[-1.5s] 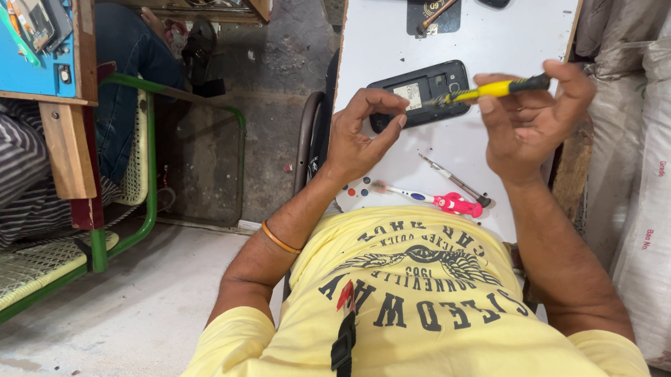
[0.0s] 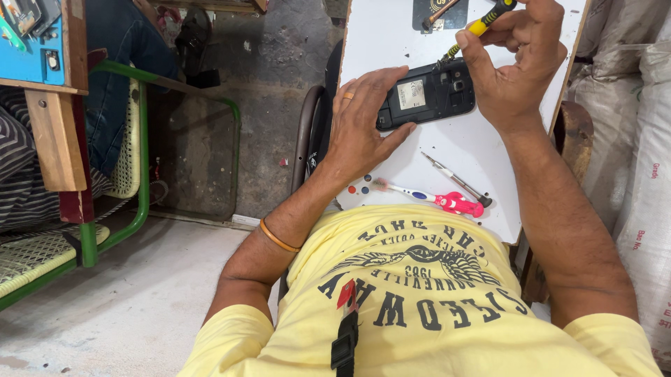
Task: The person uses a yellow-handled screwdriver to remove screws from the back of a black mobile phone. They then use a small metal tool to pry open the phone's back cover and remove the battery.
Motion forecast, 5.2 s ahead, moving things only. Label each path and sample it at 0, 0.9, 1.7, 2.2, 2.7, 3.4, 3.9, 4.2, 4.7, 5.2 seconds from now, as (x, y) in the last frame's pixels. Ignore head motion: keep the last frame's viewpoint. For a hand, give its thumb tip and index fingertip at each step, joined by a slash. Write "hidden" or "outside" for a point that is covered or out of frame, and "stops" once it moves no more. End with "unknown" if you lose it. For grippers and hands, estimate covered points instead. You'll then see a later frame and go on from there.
yellow and black screwdriver: (475, 29) (460, 35) (478, 42) (475, 47) (475, 49) stops
left hand: (412, 129)/(404, 72) (413, 129)/(406, 73) (418, 116)/(407, 98) (408, 102)/(409, 94) (413, 108)/(412, 99) (421, 111)/(414, 100) (421, 113)/(411, 105) (419, 109)/(413, 103) (423, 112)/(415, 104) (414, 105)/(409, 100)
right hand: (463, 36)/(510, 1) (452, 43)/(486, 8) (468, 59)/(530, 12) (462, 63)/(519, 21) (466, 65)/(526, 17) (462, 67)/(517, 19) stops

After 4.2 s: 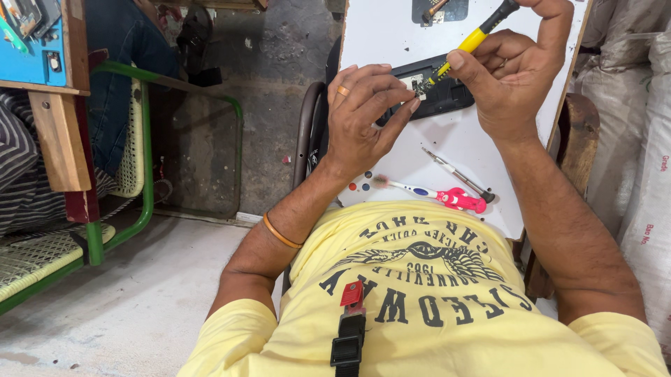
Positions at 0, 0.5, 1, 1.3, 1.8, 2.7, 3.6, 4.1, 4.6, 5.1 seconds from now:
left hand: (416, 105)/(409, 99) (420, 108)/(411, 100) (410, 101)/(405, 96) (408, 102)/(403, 92) (412, 104)/(408, 97) (410, 101)/(407, 97) (414, 102)/(408, 85) (419, 107)/(411, 93) (412, 101)/(412, 93) (400, 94)/(399, 87)
right hand: (458, 58)/(515, 14) (458, 58)/(514, 14) (455, 59)/(513, 14) (463, 53)/(522, 5) (458, 58)/(513, 14) (451, 56)/(509, 16) (460, 52)/outside (459, 53)/outside (459, 53)/outside (469, 44)/outside

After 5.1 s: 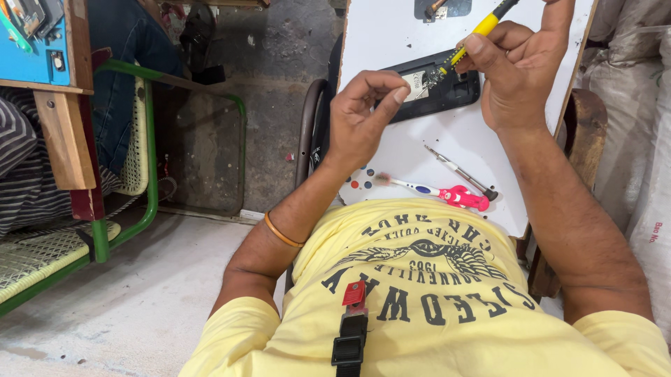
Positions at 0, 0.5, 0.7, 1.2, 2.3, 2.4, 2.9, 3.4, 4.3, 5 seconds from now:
yellow and black screwdriver: (480, 31) (486, 29) (488, 27) (485, 35) (496, 30) (497, 27) (472, 19) (470, 21) (465, 25) (447, 51)
left hand: (402, 92)/(401, 84) (399, 95)/(391, 88) (400, 97)/(393, 90) (402, 99)/(392, 90) (391, 89)/(388, 79) (391, 90)/(388, 76) (414, 113)/(406, 67) (413, 111)/(404, 66) (411, 102)/(407, 96) (404, 103)/(398, 101)
right hand: (473, 41)/outside (480, 36)/outside (482, 37)/outside (481, 48)/outside (484, 45)/outside (485, 45)/outside (476, 15)/(506, 4) (480, 16)/outside (463, 39)/outside (438, 65)/(487, 24)

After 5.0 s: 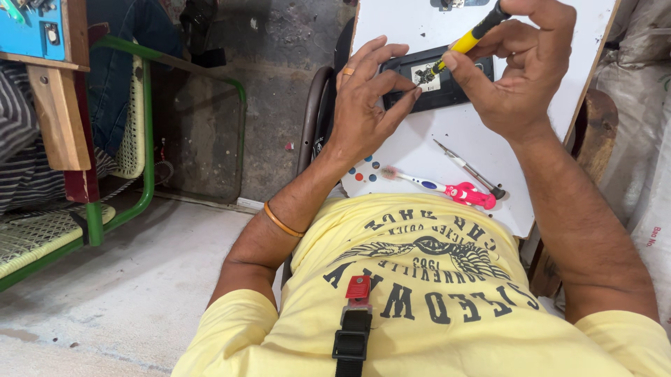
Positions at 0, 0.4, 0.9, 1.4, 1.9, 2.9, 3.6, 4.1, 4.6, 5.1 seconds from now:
yellow and black screwdriver: (464, 44) (486, 30) (500, 15) (492, 17) (483, 17) (486, 19) (484, 21) (485, 27) (490, 27) (478, 28)
left hand: (415, 97)/(409, 95) (418, 99)/(410, 89) (417, 99)/(409, 79) (417, 99)/(409, 79) (416, 99)/(409, 81) (380, 71)/(374, 45) (380, 68)/(373, 43) (377, 71)/(369, 46) stops
right hand: (454, 58)/(508, 16) (476, 45)/outside (495, 20)/outside (482, 24)/outside (479, 30)/outside (462, 31)/outside (469, 34)/outside (463, 40)/(516, 2) (471, 40)/outside (461, 36)/(507, 0)

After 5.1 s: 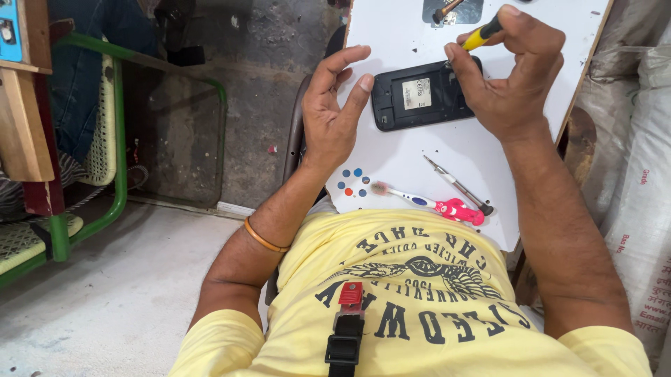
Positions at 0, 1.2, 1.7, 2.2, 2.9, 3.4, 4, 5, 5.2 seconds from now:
yellow and black screwdriver: (474, 41) (486, 36) (487, 32) (474, 36) (481, 30) (476, 33) (472, 36) (512, 51) (498, 61)
left hand: (369, 83)/(362, 54) (314, 106)/(301, 80) (315, 105)/(301, 79) (314, 106)/(301, 81) (314, 108)/(300, 82) (314, 108)/(302, 85) (314, 107)/(301, 83) (424, 137)/(420, 111) (427, 134)/(422, 121)
right hand: (455, 47)/(506, 16) (463, 49)/(525, 18) (467, 48)/(527, 5) (461, 51)/(509, 20) (456, 40)/outside (461, 47)/(508, 13) (450, 45)/(499, 15) (493, 60)/(571, 10) (477, 71)/(564, 20)

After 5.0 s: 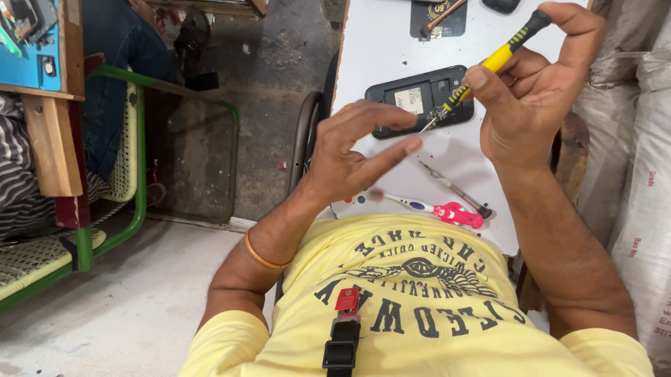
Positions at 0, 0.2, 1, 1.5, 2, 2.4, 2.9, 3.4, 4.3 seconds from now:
yellow and black screwdriver: (491, 65) (479, 75) (471, 93) (467, 100) (475, 73) (475, 82) (477, 82) (482, 78) (481, 86)
left hand: (412, 146)/(407, 123) (415, 143)/(409, 131) (415, 137)/(409, 125) (411, 135)/(410, 127) (409, 133)/(415, 119) (412, 136)/(413, 124) (416, 137)/(411, 126) (409, 131)/(414, 118) (406, 132)/(404, 126)
right hand: (473, 74)/(542, 26) (460, 84)/(534, 35) (457, 100)/(535, 62) (449, 105)/(530, 70) (462, 79)/(524, 34) (460, 90)/(531, 49) (462, 92)/(532, 56) (466, 83)/(540, 48) (468, 92)/(547, 61)

